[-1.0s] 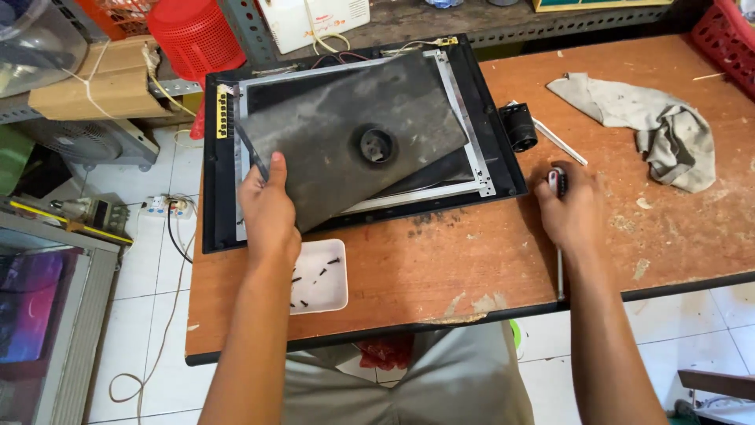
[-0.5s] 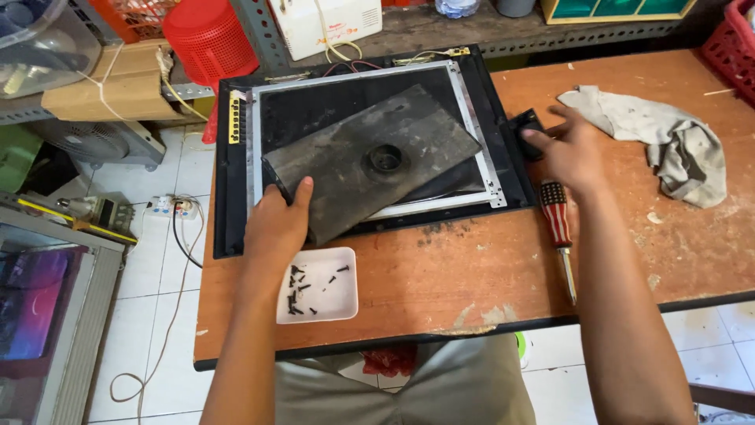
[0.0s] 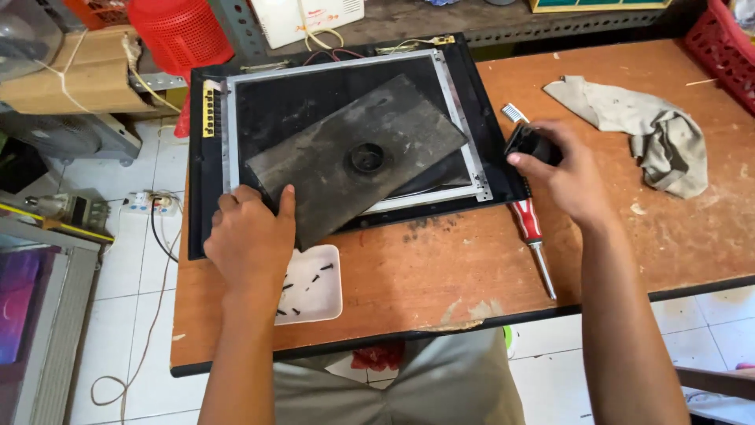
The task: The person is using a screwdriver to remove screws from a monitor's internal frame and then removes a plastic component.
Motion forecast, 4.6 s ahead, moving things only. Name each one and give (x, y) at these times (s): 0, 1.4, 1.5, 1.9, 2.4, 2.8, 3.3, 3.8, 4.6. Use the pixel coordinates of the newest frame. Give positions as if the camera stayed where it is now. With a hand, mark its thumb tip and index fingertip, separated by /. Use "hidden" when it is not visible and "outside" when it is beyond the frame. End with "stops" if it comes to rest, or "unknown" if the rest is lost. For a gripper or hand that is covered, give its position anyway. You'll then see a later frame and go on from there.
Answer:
black rectangular monitor stand base: (356, 158) (354, 164) (354, 164) (354, 159) (365, 162) (364, 162) (362, 160) (367, 159) (391, 175)
black cylindrical stand neck: (532, 146) (443, 245) (446, 241) (454, 236) (455, 230) (419, 160) (372, 148) (383, 158) (382, 148)
left hand: (288, 189)/(249, 201) (442, 281)/(423, 230) (440, 271)/(423, 224) (387, 205)/(341, 138) (407, 228)/(371, 139) (389, 231)/(367, 149) (398, 232)/(369, 148) (397, 226)/(370, 150) (389, 231)/(367, 139)
right hand: (511, 162)/(527, 128) (460, 229)/(472, 225) (451, 246)/(468, 210) (457, 238)/(475, 213) (455, 241)/(481, 202) (422, 180)/(441, 124) (366, 174)/(359, 118) (368, 188)/(380, 121) (406, 209)/(458, 180)

